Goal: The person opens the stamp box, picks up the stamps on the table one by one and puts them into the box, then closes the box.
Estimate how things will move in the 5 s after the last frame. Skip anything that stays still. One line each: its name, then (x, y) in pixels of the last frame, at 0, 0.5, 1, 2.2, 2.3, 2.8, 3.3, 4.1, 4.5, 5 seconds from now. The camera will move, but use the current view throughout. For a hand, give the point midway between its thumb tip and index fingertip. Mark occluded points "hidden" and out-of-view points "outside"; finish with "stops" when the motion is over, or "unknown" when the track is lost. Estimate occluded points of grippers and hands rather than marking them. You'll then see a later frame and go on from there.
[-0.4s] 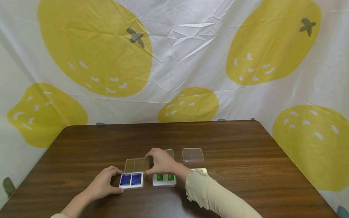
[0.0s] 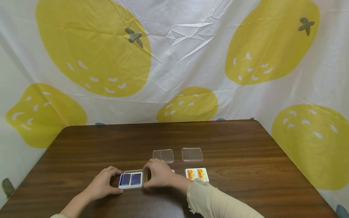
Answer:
clear plastic stamp box lid: (163, 156) (163, 156) (163, 156) (163, 156) (163, 156) (163, 156) (163, 156) (164, 158) (164, 167) (164, 178)
left hand: (129, 178) (128, 179) (129, 178) (128, 178) (128, 178) (138, 172) (158, 174) stops
right hand: (147, 175) (144, 176) (144, 176) (144, 176) (144, 174) (163, 158) (173, 153) (172, 155) (174, 164) (174, 174)

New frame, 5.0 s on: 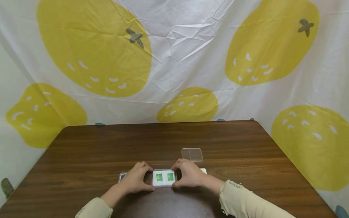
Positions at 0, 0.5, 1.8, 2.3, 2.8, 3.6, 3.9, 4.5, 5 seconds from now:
clear plastic stamp box lid: (164, 177) (163, 178) (156, 176) stops
clear plastic stamp box lid: (192, 154) (192, 154) (192, 154) (192, 154) (190, 155) (194, 165) (195, 175) stops
left hand: (157, 176) (158, 176) (168, 172) (189, 174) stops
right hand: (174, 174) (172, 175) (188, 155) (198, 151) (198, 153) (204, 165) (204, 171) stops

